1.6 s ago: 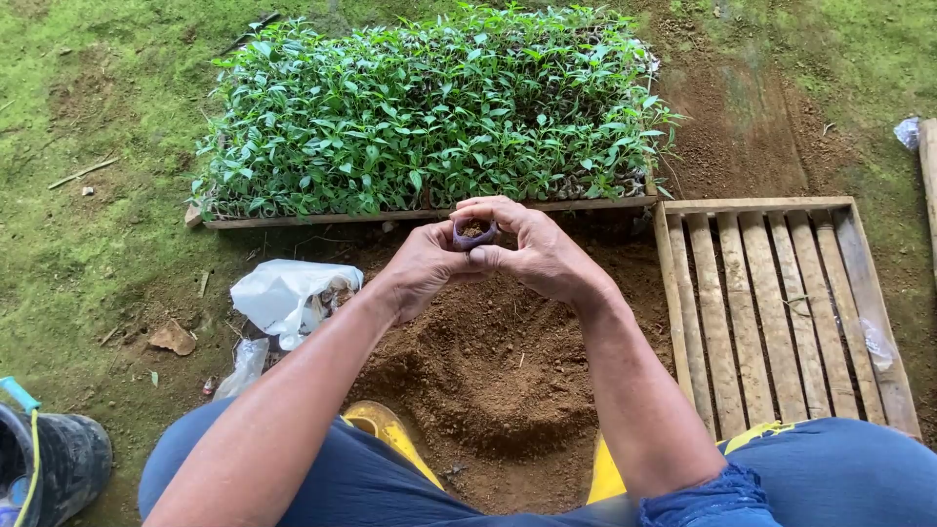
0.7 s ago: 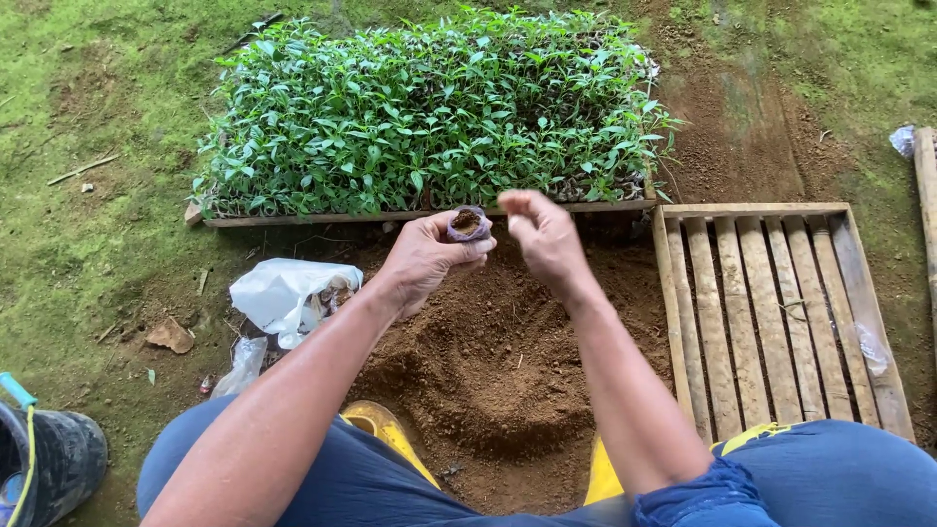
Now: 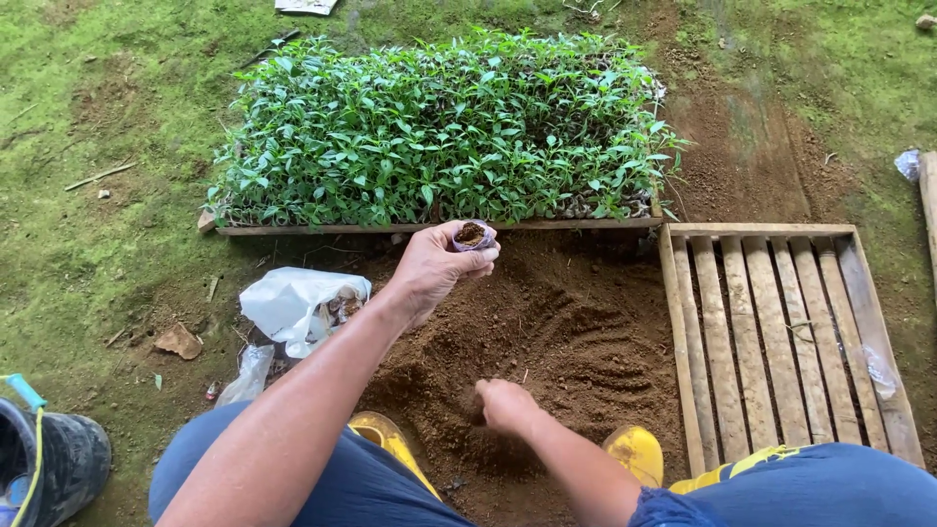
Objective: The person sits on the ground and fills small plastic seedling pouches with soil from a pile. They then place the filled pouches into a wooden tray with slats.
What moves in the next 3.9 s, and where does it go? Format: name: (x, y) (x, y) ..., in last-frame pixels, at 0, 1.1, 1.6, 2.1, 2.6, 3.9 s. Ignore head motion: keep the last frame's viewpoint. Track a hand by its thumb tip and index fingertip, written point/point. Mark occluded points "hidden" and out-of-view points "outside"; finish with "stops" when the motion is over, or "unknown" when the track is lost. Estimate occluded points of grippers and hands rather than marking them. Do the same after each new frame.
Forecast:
small plastic seedling pouch: (471, 236) (475, 242) (479, 251) (506, 293) (509, 294) (487, 244)
left hand: (493, 255)/(494, 230) (497, 260)/(492, 238) (500, 271)/(496, 244) (518, 318)/(519, 291) (523, 320)/(520, 301) (503, 271)/(498, 227)
right hand: (495, 406)/(482, 408) (475, 399)/(480, 383) (505, 323)/(500, 333) (563, 182)/(556, 234) (528, 199)/(527, 256) (543, 206)/(487, 206)

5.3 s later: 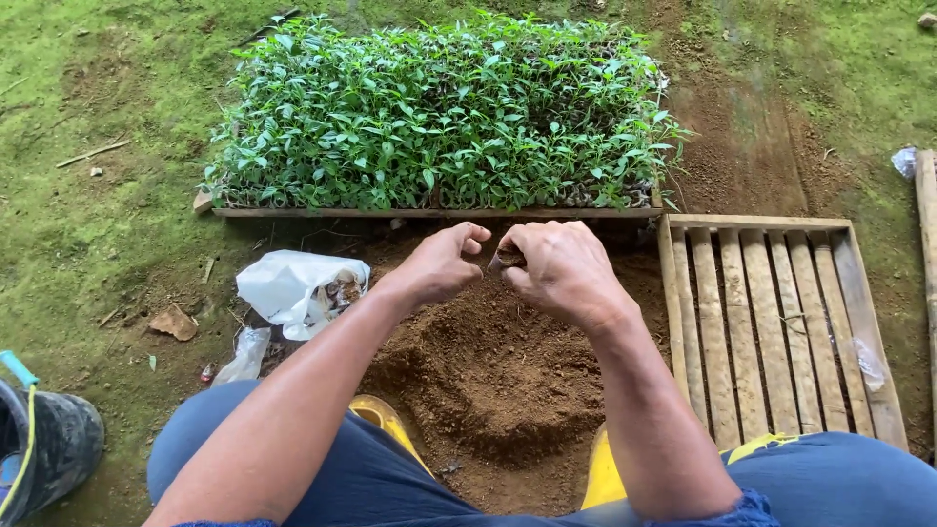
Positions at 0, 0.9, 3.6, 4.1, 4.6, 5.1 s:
small plastic seedling pouch: (508, 255) (510, 260) (867, 462) (913, 461) hidden hidden
left hand: (480, 280)/(490, 239) (458, 255)/(460, 257) unknown
right hand: (508, 273)/(509, 253) (509, 276)/(509, 254) (898, 481)/(849, 443) (923, 393)/(907, 357) (689, 252)/(665, 229) (543, 257)/(523, 241)

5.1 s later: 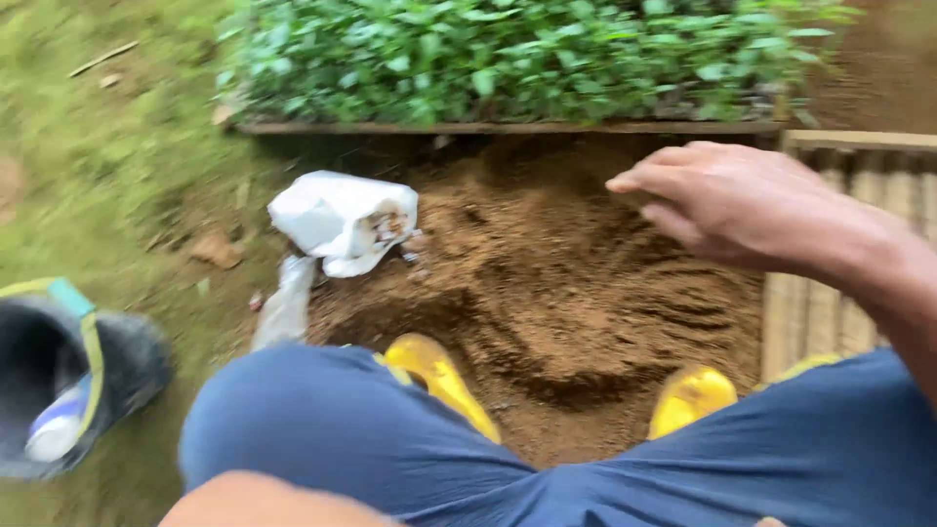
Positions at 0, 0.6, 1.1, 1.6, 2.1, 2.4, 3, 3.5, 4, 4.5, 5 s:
small plastic seedling pouch: hidden hidden hidden (431, 236) (467, 246) (492, 197) (493, 182) (490, 183) (501, 176) (486, 161) (495, 170)
left hand: (779, 522)/(773, 511) (353, 236)/(360, 239) (369, 249)/(367, 261) (416, 241)/(412, 251) (470, 243)/(463, 256) (467, 188)/(460, 218) (470, 188)/(476, 179) (460, 194)/(470, 157) (486, 194)/(489, 177) (479, 166)/(481, 164) (489, 180)/(495, 166)
right hand: (647, 212)/(616, 186) (668, 229)/(651, 204) (684, 225)/(667, 196) (584, 245)/(579, 235) (481, 241)/(465, 249) (508, 205)/(502, 215) (508, 191)/(496, 199) (511, 191)/(503, 201) (513, 188)/(504, 198) (503, 187)/(483, 156) (490, 177)/(488, 175)

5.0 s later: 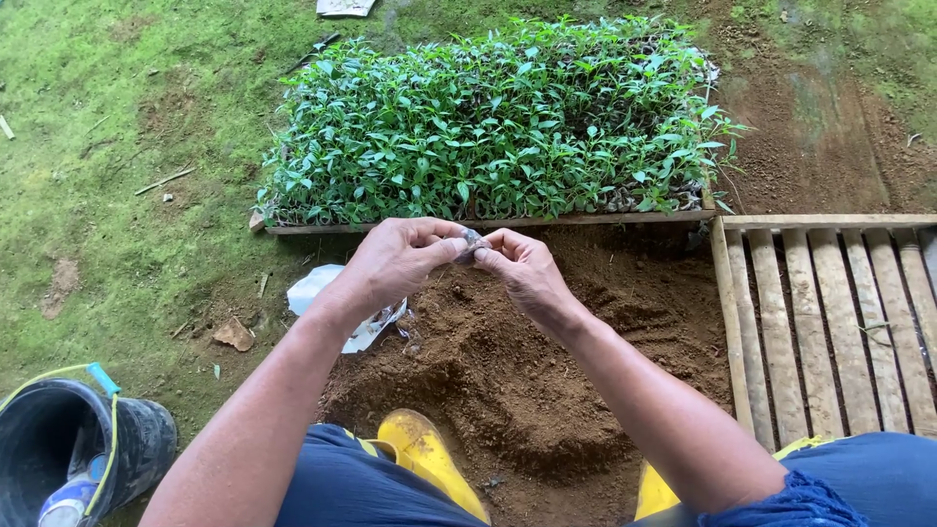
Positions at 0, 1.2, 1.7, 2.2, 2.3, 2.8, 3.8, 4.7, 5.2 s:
small plastic seedling pouch: (468, 246) (482, 259) (500, 281) (524, 297) (524, 297) (525, 296) (485, 271) (511, 310) (531, 305)
left hand: (463, 253)/(469, 243) (475, 292)/(486, 262) (487, 313)/(504, 292) (510, 334)/(523, 314) (511, 337)/(521, 318) (512, 340)/(523, 315) (493, 293)/(484, 269) (510, 351)/(513, 322) (526, 361)/(530, 338)
right hand: (465, 251)/(464, 250) (519, 407)/(521, 385) (557, 265)/(550, 285) (554, 209)/(544, 251) (555, 210)/(546, 253) (547, 219)/(544, 269) (542, 347)/(566, 318) (566, 236)/(557, 269) (552, 231)/(544, 279)

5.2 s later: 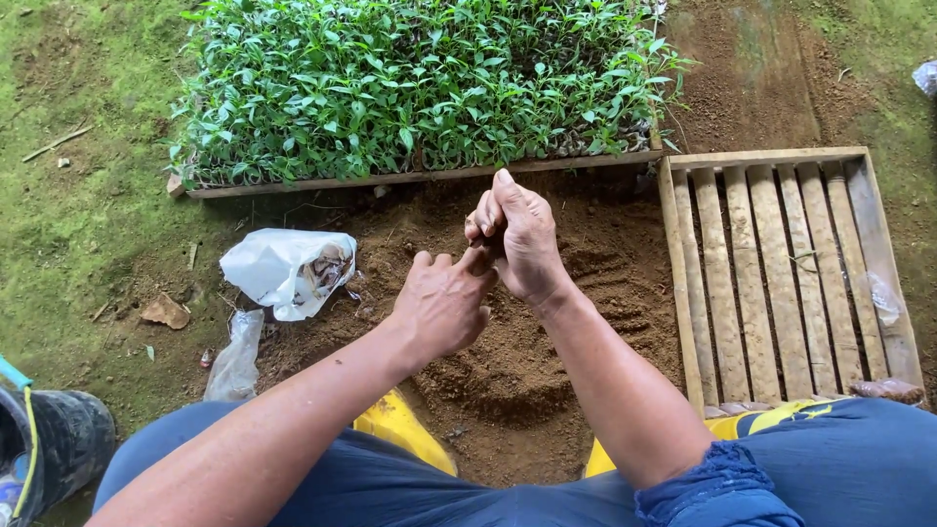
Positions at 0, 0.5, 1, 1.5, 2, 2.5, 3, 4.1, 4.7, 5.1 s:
small plastic seedling pouch: (485, 252) (467, 261) (468, 251) (458, 217) (456, 218) (454, 218) (443, 223) (488, 266) (457, 221) (470, 221)
left hand: (481, 309)/(485, 286) (464, 296)/(468, 271) (461, 272)/(469, 244) (468, 257)/(459, 204) (475, 246)/(476, 206) (467, 249)/(472, 208) (463, 249)/(467, 213) (492, 304)/(495, 284) (480, 252)/(481, 219) (485, 254)/(484, 198)
right hand: (500, 169)/(495, 222) (449, 237)/(466, 238) (460, 260)/(460, 248) (461, 237)/(461, 222) (503, 225)/(450, 207) (503, 219)/(495, 212) (499, 358)/(498, 350) (495, 172)/(502, 238) (499, 184)/(436, 213) (469, 241)/(456, 184)

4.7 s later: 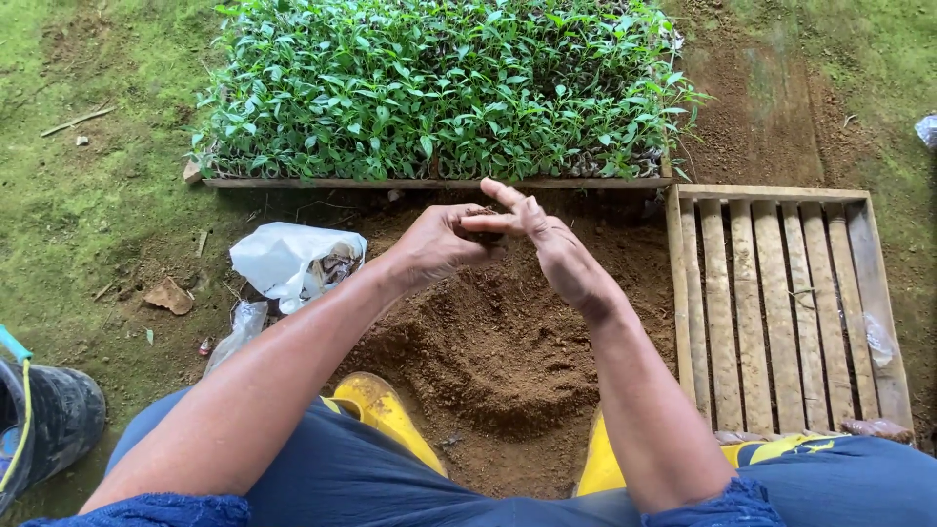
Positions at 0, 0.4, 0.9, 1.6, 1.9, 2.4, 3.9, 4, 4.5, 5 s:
small plastic seedling pouch: (480, 227) (490, 229) (486, 232) (924, 396) (871, 427) (850, 420) hidden hidden hidden hidden
left hand: (498, 260)/(500, 228) (501, 262)/(503, 208) (505, 278)/(521, 207) (468, 270)/(476, 226) (449, 280)/(454, 244) (450, 291)/(454, 257) (421, 231)/(415, 206) (419, 227)/(417, 197) (358, 222)/(360, 210) (331, 294)/(360, 277)
right hand: (529, 194)/(462, 217) (490, 247)/(481, 192) (503, 255)/(485, 233) (922, 404)/(905, 407) (860, 433)/(852, 428) (847, 426)/(843, 408) (898, 269)/(908, 283) (811, 240)/(825, 250) (570, 238)/(571, 224) (596, 238)/(591, 213)

